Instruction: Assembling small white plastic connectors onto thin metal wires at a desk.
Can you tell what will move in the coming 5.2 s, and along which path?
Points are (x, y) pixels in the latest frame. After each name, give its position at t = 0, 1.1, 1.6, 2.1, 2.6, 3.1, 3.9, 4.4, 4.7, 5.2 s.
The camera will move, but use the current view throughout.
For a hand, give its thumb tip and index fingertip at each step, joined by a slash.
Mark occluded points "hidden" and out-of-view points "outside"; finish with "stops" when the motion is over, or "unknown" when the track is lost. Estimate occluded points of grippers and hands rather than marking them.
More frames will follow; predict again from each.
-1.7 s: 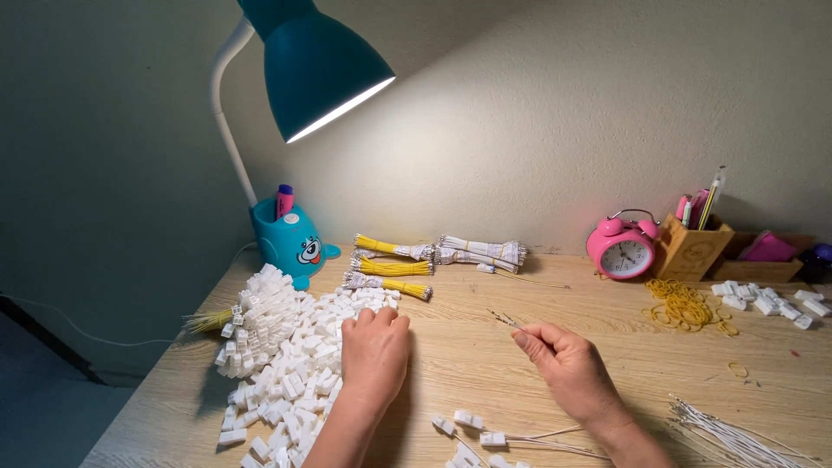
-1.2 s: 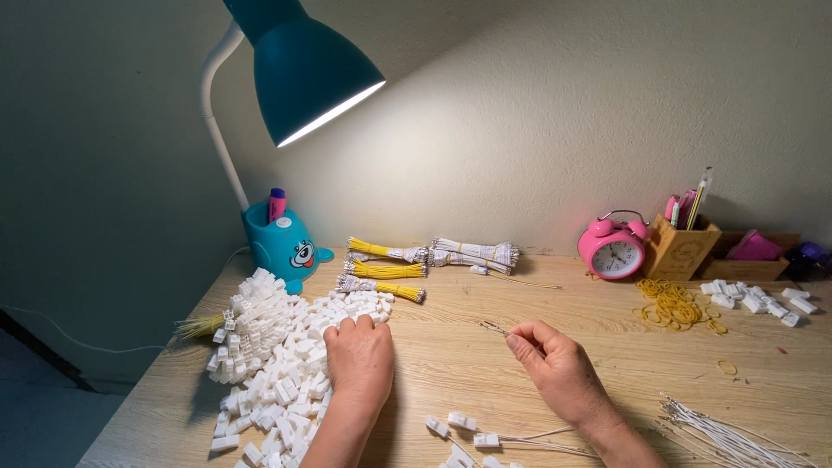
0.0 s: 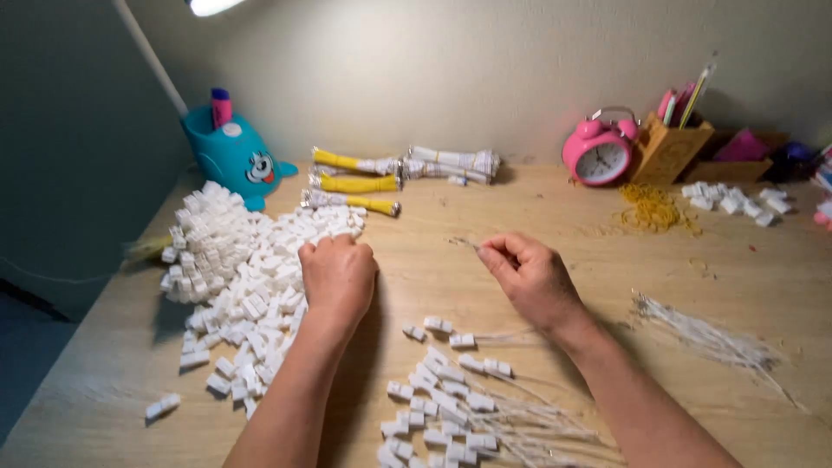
left hand: (355, 263)/(358, 269) (437, 254)/(441, 254) (442, 256)/(443, 266) (429, 253)/(436, 242) (428, 253)/(436, 244) (426, 253)/(431, 243) (428, 261)/(425, 236) (435, 270)/(430, 239) (433, 259)/(430, 239) (435, 262)/(431, 240)
right hand: (482, 249)/(481, 253) (468, 262)/(463, 266) (463, 263)/(463, 263) (474, 254)/(474, 262) (478, 257)/(478, 265) (478, 257)/(478, 264) (474, 259)/(476, 268) (474, 262)/(472, 266) stops

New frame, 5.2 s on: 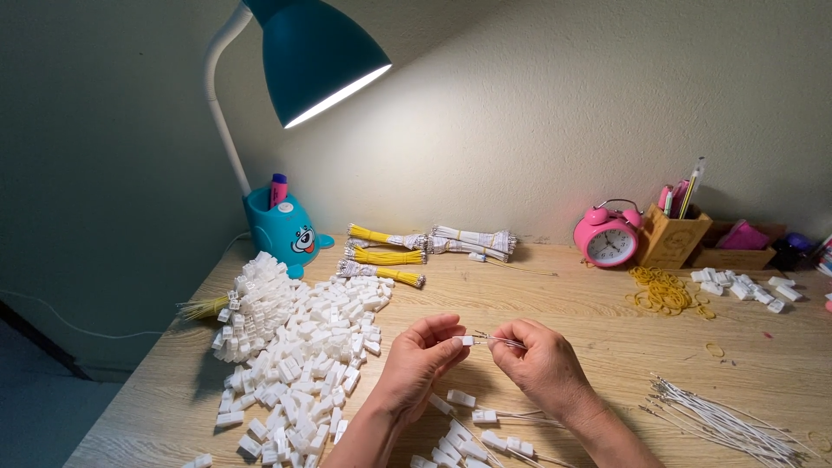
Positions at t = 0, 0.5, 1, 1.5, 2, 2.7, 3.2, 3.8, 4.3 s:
bunch of thin white wires with metal tips: (499, 339) (499, 336) (497, 340) (496, 341) (491, 344) (507, 312) (498, 318) (493, 322) (487, 328)
small white plastic connector: (465, 341) (468, 341) (463, 339) (466, 340) (468, 343) (475, 374) (480, 397) stops
left hand: (461, 341)/(457, 320) (464, 342)/(458, 323) (462, 340)/(457, 323) (467, 343)/(462, 325) (468, 345)/(466, 329) (471, 417)/(485, 414) (368, 303)/(374, 303) (376, 311)/(376, 308) (471, 323)/(482, 322)
right hand: (498, 347)/(493, 346) (495, 343)/(492, 348) (497, 348)/(491, 348) (493, 348)/(490, 353) (491, 350)/(487, 352) (507, 324)/(506, 324) (501, 329)/(506, 339) (496, 333)/(502, 343) (491, 336)/(493, 345)

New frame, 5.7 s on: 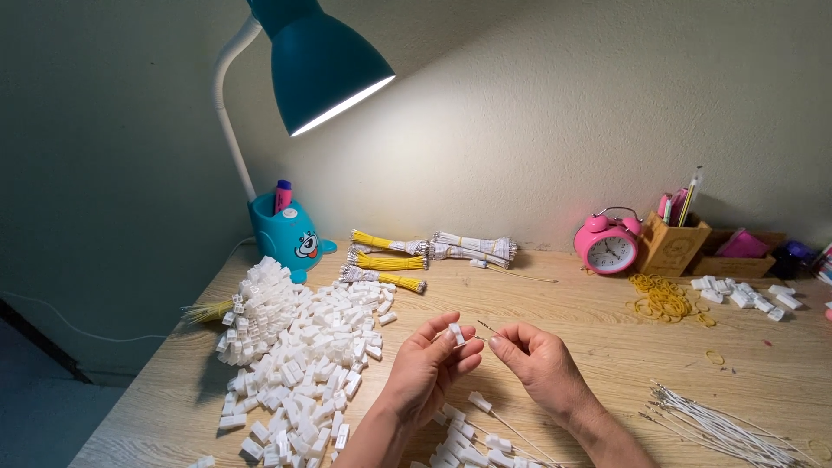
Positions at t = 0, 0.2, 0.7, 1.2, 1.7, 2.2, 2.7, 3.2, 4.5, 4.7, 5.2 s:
small white plastic connector: (456, 334) (456, 331) (462, 331) (463, 333) (466, 335) (469, 335) (476, 341) (478, 344) (467, 408) stops
left hand: (455, 332)/(458, 318) (453, 328)/(455, 317) (462, 331)/(454, 322) (462, 332)/(455, 322) (467, 333)/(457, 324) (466, 333)/(459, 326) (472, 339)/(468, 333) (474, 341)/(470, 333) (461, 330)/(460, 322) (460, 331)/(459, 318) (457, 324)/(462, 337)

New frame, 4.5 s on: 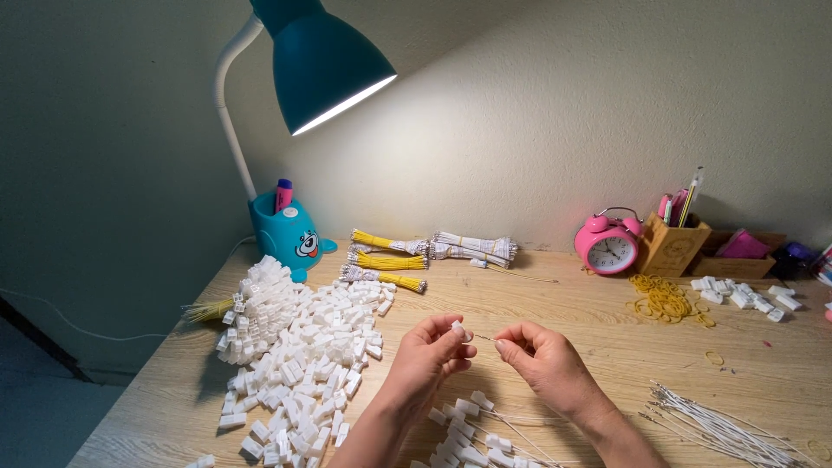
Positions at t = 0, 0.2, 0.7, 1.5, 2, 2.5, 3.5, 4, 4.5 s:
bunch of thin white wires with metal tips: (490, 339) (491, 341) (486, 337) (492, 342) (490, 345) (488, 345) (486, 344) (486, 348) (491, 363)
small white plastic connector: (462, 331) (461, 334) (463, 331) (472, 341) (475, 343) (473, 342) (472, 344) (477, 346) (474, 363)
left hand: (461, 329)/(461, 321) (461, 330)/(459, 317) (458, 323)/(462, 336) (465, 333)/(468, 344) (469, 336)/(469, 345) (466, 333)/(468, 335) (468, 334)/(470, 340) (473, 336)/(474, 344) (465, 335)/(462, 335)
right hand: (498, 346)/(494, 346) (496, 346)/(493, 348) (498, 343)/(497, 343) (502, 341)/(501, 347) (500, 345)/(499, 350) (497, 346)/(498, 354) (495, 348)/(497, 352) (489, 350)/(495, 354) (490, 362)/(491, 368)

